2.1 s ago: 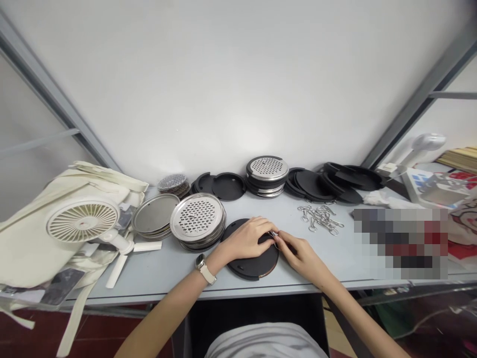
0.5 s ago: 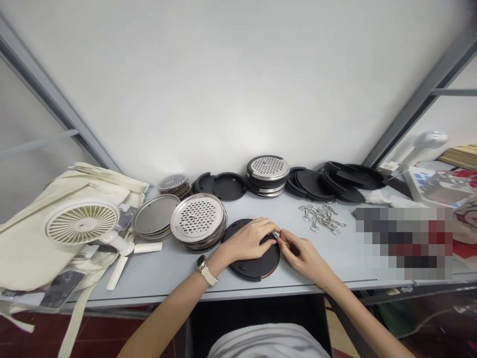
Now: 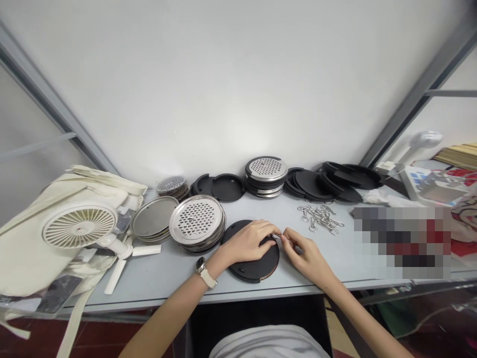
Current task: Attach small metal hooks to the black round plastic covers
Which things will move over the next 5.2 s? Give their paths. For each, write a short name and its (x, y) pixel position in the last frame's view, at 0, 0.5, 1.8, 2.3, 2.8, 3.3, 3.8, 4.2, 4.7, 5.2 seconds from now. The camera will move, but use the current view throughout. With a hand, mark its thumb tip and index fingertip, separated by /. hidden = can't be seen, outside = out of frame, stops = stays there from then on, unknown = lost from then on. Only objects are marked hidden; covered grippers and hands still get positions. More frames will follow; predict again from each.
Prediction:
right hand: (281, 239)/(289, 251) (278, 240)/(285, 252) (279, 242)/(287, 253) (282, 239)/(291, 252) (278, 243)/(286, 254) (277, 243)/(288, 255) (278, 240)/(288, 253) (281, 239)/(287, 252) (277, 241)/(275, 248) (277, 242)/(280, 252)

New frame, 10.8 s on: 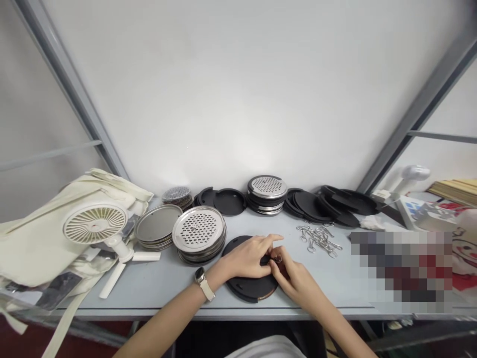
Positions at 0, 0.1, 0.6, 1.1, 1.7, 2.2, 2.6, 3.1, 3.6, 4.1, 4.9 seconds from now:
left hand: (270, 266)/(284, 241) (271, 265)/(285, 241) (271, 263)/(285, 243) (272, 263)/(284, 245) (272, 257)/(284, 247) (271, 249)/(281, 247) (272, 253)/(279, 255) (274, 262)/(277, 258) (275, 262)/(282, 254) (275, 263)/(281, 249) (277, 264)/(283, 254)
right hand: (272, 262)/(271, 263) (274, 262)/(273, 262) (277, 257)/(281, 259) (286, 252)/(288, 261) (279, 255)/(279, 260) (278, 256)/(282, 264) (277, 259)/(281, 267) (278, 257)/(284, 268) (278, 259)/(285, 270) (277, 259)/(284, 270) (278, 258)/(280, 267)

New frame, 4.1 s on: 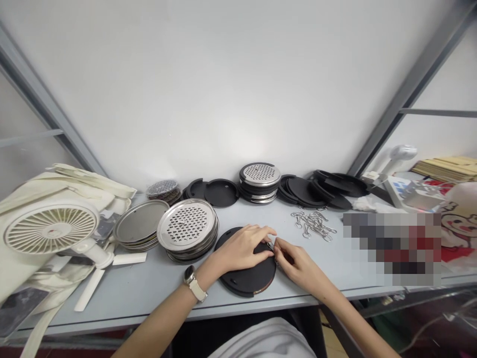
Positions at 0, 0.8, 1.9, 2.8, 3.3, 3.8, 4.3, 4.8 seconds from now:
right hand: (274, 249)/(281, 260) (274, 248)/(277, 258) (275, 247)/(280, 258) (276, 243)/(279, 253) (274, 245)/(275, 256) (273, 244)/(267, 249) (275, 250)/(279, 259) (273, 252)/(284, 264)

